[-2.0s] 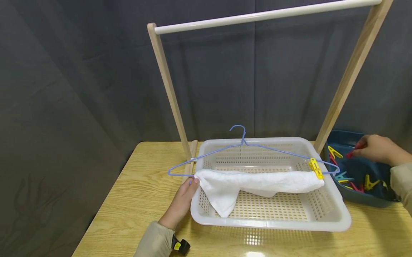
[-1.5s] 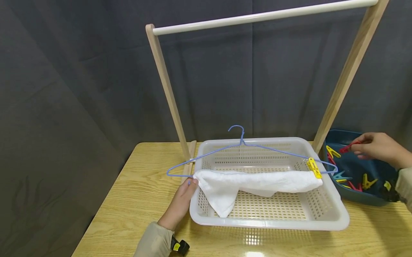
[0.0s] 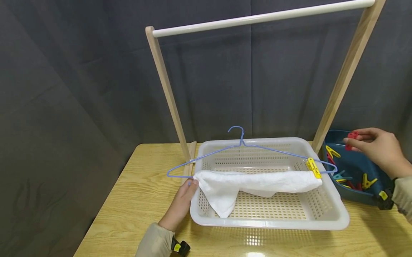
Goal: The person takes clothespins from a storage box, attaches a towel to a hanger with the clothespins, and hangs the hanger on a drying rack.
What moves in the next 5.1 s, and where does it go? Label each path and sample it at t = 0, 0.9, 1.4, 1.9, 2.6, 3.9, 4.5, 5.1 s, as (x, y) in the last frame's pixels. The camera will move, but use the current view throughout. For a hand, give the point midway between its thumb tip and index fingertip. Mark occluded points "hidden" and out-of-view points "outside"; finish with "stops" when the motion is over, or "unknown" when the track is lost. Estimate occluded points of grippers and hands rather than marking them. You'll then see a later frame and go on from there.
red clothespin: (351, 140) (342, 138) (338, 139) (337, 136) (331, 136) (326, 133) (317, 135) (310, 133)
blue wire hanger: (241, 144) (241, 144) (241, 144) (242, 144) (242, 139) (248, 133) (249, 132) (247, 122)
yellow clothespin: (313, 168) (313, 168) (313, 168) (314, 168) (314, 168) (319, 171) (319, 169) (318, 155)
left hand: (201, 178) (201, 177) (189, 169) (181, 164) (180, 166) (180, 170) (179, 168) (178, 166)
right hand: (343, 136) (333, 134) (330, 135) (328, 134) (322, 134) (319, 131) (311, 132) (303, 131)

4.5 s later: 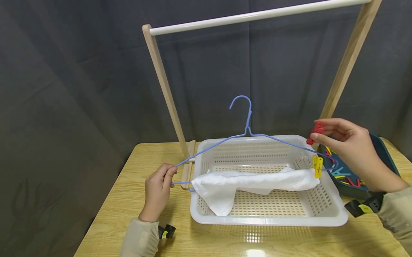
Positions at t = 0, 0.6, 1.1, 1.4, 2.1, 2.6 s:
red clothespin: (315, 133) (308, 131) (298, 129) (289, 130) (275, 130) (261, 133)
blue wire hanger: (248, 131) (246, 120) (249, 112) (250, 109) (257, 103) (259, 99)
white towel: (252, 182) (252, 179) (251, 175) (251, 175) (254, 174) (257, 174)
yellow clothespin: (317, 166) (317, 152) (317, 150) (321, 146) (332, 133) (334, 136)
left hand: (179, 167) (177, 165) (178, 158) (179, 156) (180, 152) (180, 150)
right hand: (310, 130) (302, 128) (294, 127) (285, 128) (271, 128) (258, 130)

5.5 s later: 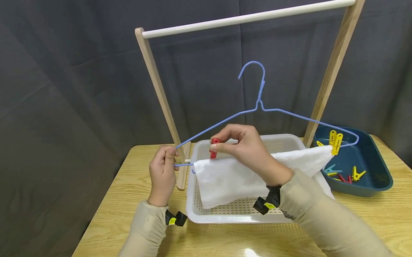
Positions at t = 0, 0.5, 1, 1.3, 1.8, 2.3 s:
red clothespin: (214, 148) (208, 151) (200, 154) (198, 156) (195, 157) (194, 159)
white towel: (254, 181) (251, 185) (249, 188) (247, 189) (243, 188) (243, 189)
right hand: (213, 146) (206, 149) (199, 151) (197, 152) (194, 153) (194, 156)

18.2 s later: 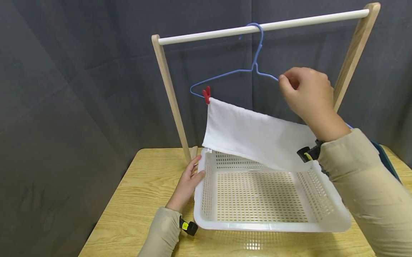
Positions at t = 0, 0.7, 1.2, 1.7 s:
yellow clothespin: hidden (321, 137) (323, 132) (325, 127)
right hand: (278, 81) (293, 92) (310, 96) (327, 102)

